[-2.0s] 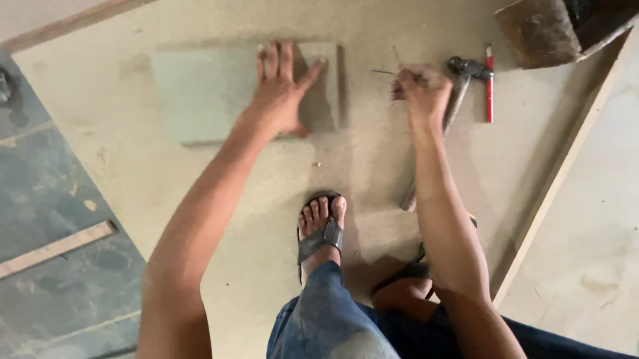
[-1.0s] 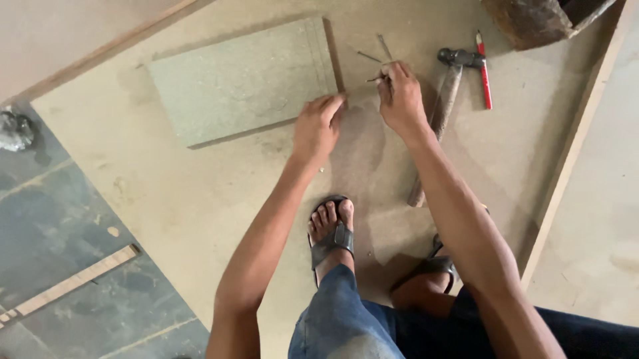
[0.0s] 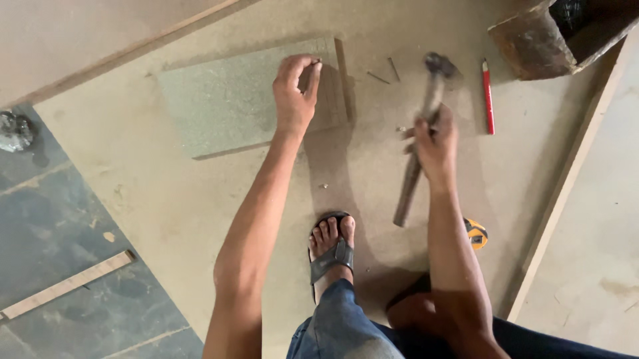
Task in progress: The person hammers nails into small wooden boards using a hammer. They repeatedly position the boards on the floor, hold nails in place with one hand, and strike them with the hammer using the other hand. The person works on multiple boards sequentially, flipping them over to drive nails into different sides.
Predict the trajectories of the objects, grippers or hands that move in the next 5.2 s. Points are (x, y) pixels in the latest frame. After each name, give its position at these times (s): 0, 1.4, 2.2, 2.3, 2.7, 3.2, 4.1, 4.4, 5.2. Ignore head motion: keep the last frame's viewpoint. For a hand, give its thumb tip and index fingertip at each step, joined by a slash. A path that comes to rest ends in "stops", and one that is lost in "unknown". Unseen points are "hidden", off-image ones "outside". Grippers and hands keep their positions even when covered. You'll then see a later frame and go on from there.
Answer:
ball-peen hammer with wooden handle: (423, 130) (368, 83) (366, 84) (367, 84) (367, 85) (366, 92) (366, 95) stops
steel nail: (318, 62) (316, 52) (316, 53) (316, 55) (315, 54) (304, 57) (310, 58) stops
left hand: (317, 63)/(313, 61) (315, 55)/(312, 51) (314, 57)/(311, 52) (314, 57)/(311, 53) (313, 58)/(310, 54) (302, 58)/(306, 59) (318, 59)/(315, 54) (312, 64)/(309, 63) (310, 62)/(304, 64)
right hand: (418, 119)/(427, 106) (355, 97)/(355, 93) (355, 99)/(354, 94) (355, 99)/(354, 93) (355, 100)/(355, 95) stops

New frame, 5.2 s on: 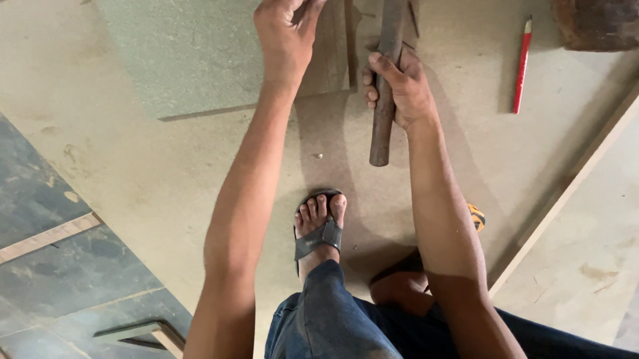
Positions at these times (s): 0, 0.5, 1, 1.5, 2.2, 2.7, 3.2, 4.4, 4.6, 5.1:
ball-peen hammer with wooden handle: (389, 52) (392, 48) (393, 46) (393, 47) (393, 47) (391, 49) (391, 51) (406, 39) (402, 38) (409, 32)
right hand: (373, 56)/(373, 51) (376, 56)/(374, 50) (374, 56)/(373, 47) (375, 56)/(372, 47) (379, 58)/(373, 46) (377, 59)/(371, 45) (376, 59)/(371, 47) (406, 88)/(427, 53) (401, 80)/(422, 51) (403, 78)/(427, 52)

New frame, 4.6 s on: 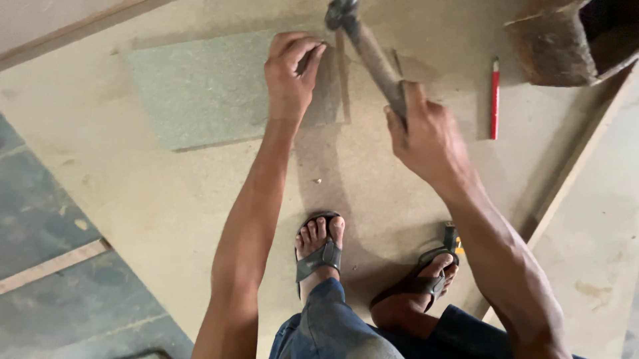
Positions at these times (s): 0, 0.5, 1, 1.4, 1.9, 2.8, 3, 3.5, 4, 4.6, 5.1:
ball-peen hammer with wooden handle: (385, 78) (391, 73) (393, 81) (392, 72) (394, 70) (379, 73) (408, 98) (371, 90) (417, 99) (427, 96) (424, 96)
steel nail: hidden hidden hidden hidden hidden hidden (389, 77) (389, 77) (389, 77) (359, 90) (335, 100)
left hand: (321, 44)/(317, 41) (322, 45)/(319, 42) (324, 44)/(320, 42) (324, 44)/(322, 41) (323, 45)/(321, 42) (320, 44)/(319, 43) (318, 45)/(317, 43) (318, 45)/(317, 44) (312, 65)/(312, 55) (379, 86)/(384, 72) (324, 94)/(326, 87)
right hand: (387, 112)/(403, 88) (388, 110)/(407, 88) (390, 120)/(408, 99) (388, 111)/(408, 89) (393, 111)/(412, 89) (380, 116)/(398, 97) (381, 124)/(399, 108) (368, 122)/(386, 104) (404, 104)/(403, 105) (416, 98)/(415, 103) (412, 96)/(411, 101)

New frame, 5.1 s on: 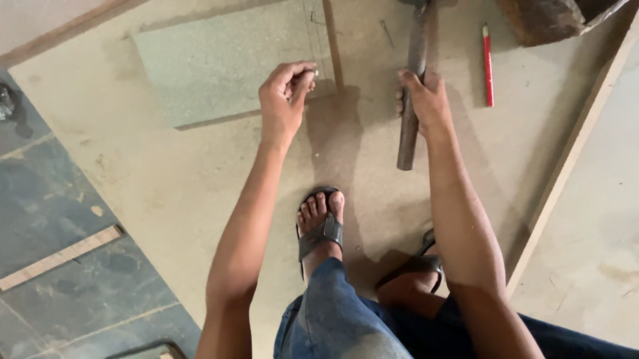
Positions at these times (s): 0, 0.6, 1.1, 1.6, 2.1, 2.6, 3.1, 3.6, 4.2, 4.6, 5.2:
ball-peen hammer with wooden handle: (415, 72) (414, 71) (412, 73) (410, 74) (409, 74) (410, 75) (410, 76) (405, 69) (375, 90) (372, 98) (376, 102)
right hand: (403, 72)/(403, 78) (401, 74)/(399, 77) (399, 74)/(399, 77) (399, 73)/(398, 77) (397, 73)/(398, 77) (400, 73)/(400, 78) (399, 75)/(398, 78) (395, 90)/(402, 85) (382, 126)/(397, 101) (377, 126)/(390, 109) (382, 134)/(398, 112)

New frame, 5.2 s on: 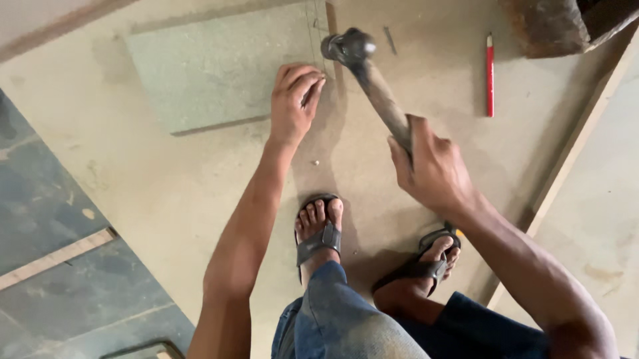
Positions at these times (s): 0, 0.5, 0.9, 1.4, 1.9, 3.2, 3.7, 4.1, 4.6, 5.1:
small grey-green wooden board: (231, 67) (231, 67) (231, 67) (231, 67) (231, 67) (217, 73) (111, 93) (130, 98) (136, 91) (136, 91)
ball-peen hammer with wooden handle: (390, 112) (396, 114) (383, 102) (381, 108) (386, 92) (430, 85) stops
steel nail: (323, 78) (327, 73) (325, 70) (324, 71) (326, 66) (231, 81) stops
left hand: (323, 74)/(322, 71) (323, 74)/(322, 70) (324, 75)/(323, 71) (323, 74)/(322, 70) (322, 74)/(322, 70) (278, 113)/(263, 12) (169, 48)/(104, 17) (179, 61)/(138, 43) (182, 67)/(141, 49) (189, 79)/(146, 61)
right hand: (395, 143)/(411, 121) (395, 143)/(413, 118) (386, 133)/(403, 111) (385, 138)/(402, 115) (386, 123)/(401, 106) (414, 107)/(436, 77) (322, 69)/(320, 34) outside unknown

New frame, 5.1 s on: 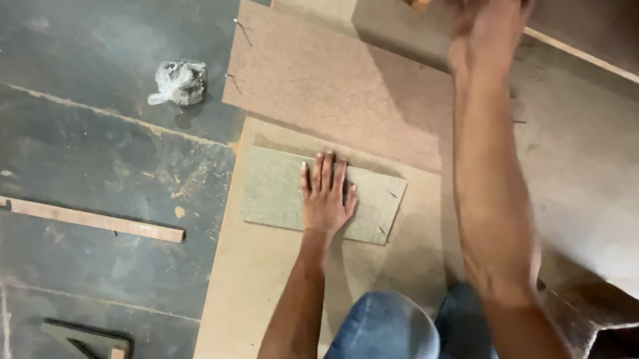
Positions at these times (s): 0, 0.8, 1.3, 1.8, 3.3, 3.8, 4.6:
small grey-green wooden board: hidden outside (531, 334) outside outside stops
ball-peen hammer with wooden handle: (524, 338) (524, 338) (524, 338) (558, 345) outside (533, 333) (526, 322)
steel nail: (500, 269) (500, 269) (500, 269) (500, 269) (494, 307) (510, 248) hidden
left hand: (354, 185)/(341, 155) (392, 186)/(394, 166) (459, 278)/(469, 219) (432, 311)/(470, 264) (474, 298)/(486, 291) (512, 260)/(510, 256) (509, 250)/(512, 249)

